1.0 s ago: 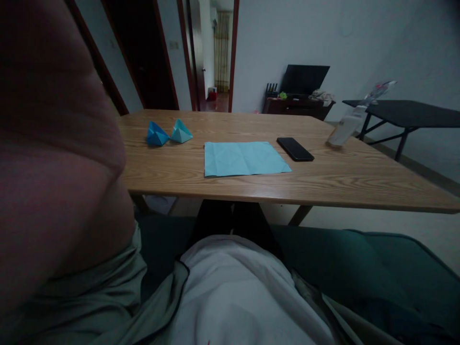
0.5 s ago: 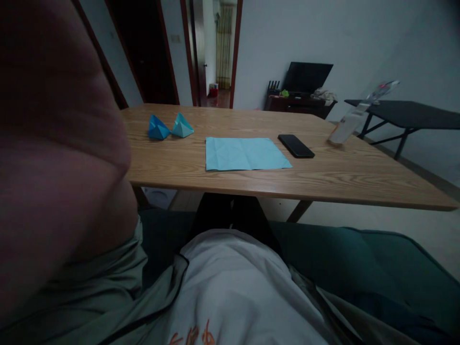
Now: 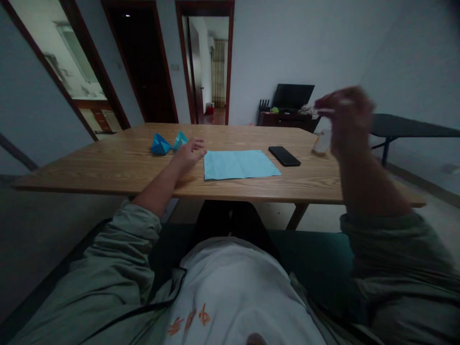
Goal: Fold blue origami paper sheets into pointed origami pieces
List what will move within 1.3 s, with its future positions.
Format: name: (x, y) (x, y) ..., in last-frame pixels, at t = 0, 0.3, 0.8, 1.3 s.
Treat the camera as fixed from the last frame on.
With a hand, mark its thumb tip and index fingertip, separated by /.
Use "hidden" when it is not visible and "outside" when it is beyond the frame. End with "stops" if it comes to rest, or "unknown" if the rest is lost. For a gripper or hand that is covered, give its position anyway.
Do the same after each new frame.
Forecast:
left hand: (206, 151)/(203, 141) (209, 167)/(209, 161) (208, 167)/(208, 165) (207, 167)/(207, 165)
right hand: (317, 110)/(312, 109) (281, 147)/(289, 145) (272, 155)/(288, 147) (275, 164)/(286, 153)

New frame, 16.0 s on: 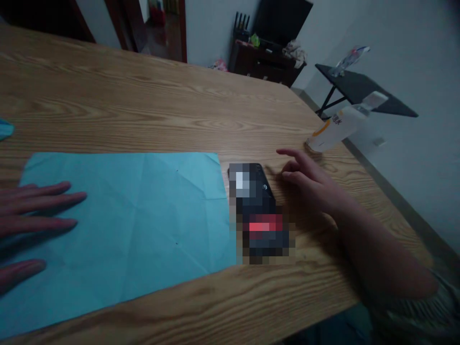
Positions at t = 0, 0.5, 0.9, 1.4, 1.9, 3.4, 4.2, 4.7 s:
black smartphone: (257, 206) (257, 206) (257, 206) (257, 206) (257, 206) (257, 206) (257, 206) (259, 196)

